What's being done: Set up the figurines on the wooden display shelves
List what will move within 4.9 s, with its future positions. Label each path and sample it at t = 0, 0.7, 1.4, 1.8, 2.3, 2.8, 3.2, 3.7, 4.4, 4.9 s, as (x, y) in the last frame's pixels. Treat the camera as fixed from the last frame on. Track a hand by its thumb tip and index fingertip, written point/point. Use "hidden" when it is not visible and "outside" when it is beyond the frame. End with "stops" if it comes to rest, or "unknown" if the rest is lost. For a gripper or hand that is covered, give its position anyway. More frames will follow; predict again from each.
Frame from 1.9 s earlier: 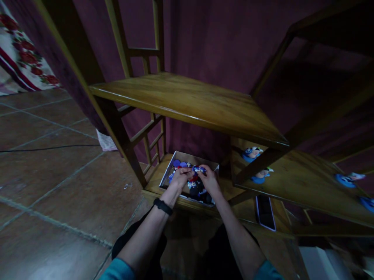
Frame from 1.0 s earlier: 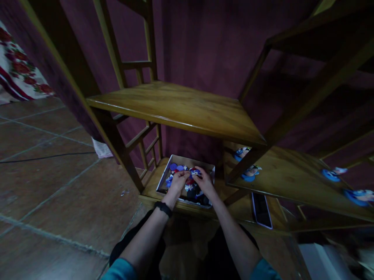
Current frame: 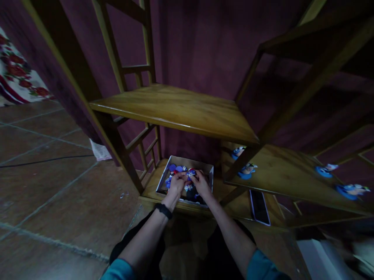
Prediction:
small white and purple figurine with purple base: (192, 173) (197, 215) (222, 252) (221, 251) (217, 252) (220, 253) (220, 248) (222, 232) (223, 231) (241, 229)
left hand: (190, 175)/(188, 175) (195, 222)/(193, 216) (221, 263)/(216, 256) (216, 257)/(214, 248) (211, 258)/(208, 248) (218, 268)/(208, 245) (218, 266)/(208, 237) (219, 239)/(213, 224) (218, 233)/(216, 226) (230, 227)/(229, 221)
right hand: (191, 177)/(191, 171) (206, 220)/(200, 211) (230, 260)/(222, 247) (235, 262)/(223, 243) (227, 262)/(219, 248) (229, 269)/(225, 239) (224, 262)/(220, 243) (225, 244)/(221, 225) (237, 234)/(229, 228) (265, 241)/(248, 229)

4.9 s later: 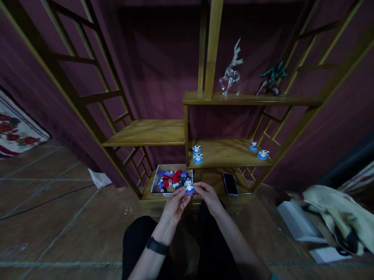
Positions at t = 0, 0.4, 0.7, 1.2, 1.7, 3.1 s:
small white and purple figurine with purple base: (189, 187) (193, 183) (198, 183) (204, 180) (209, 176) (213, 149)
left hand: (186, 190)/(186, 187) (191, 189)/(190, 183) (197, 188)/(194, 182) (207, 187)/(202, 179) (208, 185)/(201, 178) (184, 206)/(183, 202)
right hand: (195, 187)/(193, 186) (201, 183)/(197, 180) (201, 186)/(199, 176) (204, 184)/(204, 175) (209, 179)/(209, 171) (214, 151)/(214, 146)

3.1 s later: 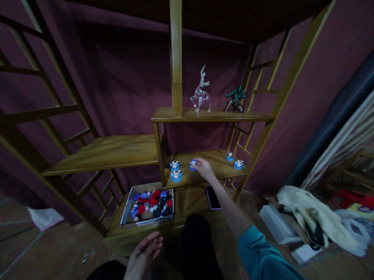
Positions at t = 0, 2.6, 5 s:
right hand: (193, 166)/(193, 161) (235, 156)/(232, 153) (234, 160)/(231, 157)

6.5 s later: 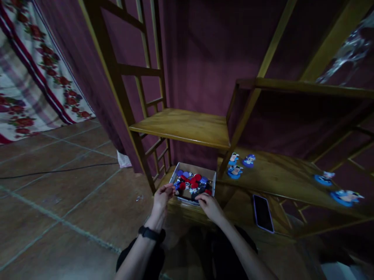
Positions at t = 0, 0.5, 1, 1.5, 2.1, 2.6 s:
left hand: (174, 188)/(172, 185) (171, 176)/(171, 173) (172, 174)/(173, 171) (171, 175)/(172, 171) (173, 175)/(174, 171) (176, 176)/(176, 173)
right hand: (200, 201)/(194, 200) (198, 181)/(193, 180) (206, 180)/(202, 179) (208, 182)/(204, 179) (204, 189)/(199, 186) (202, 183)/(199, 181)

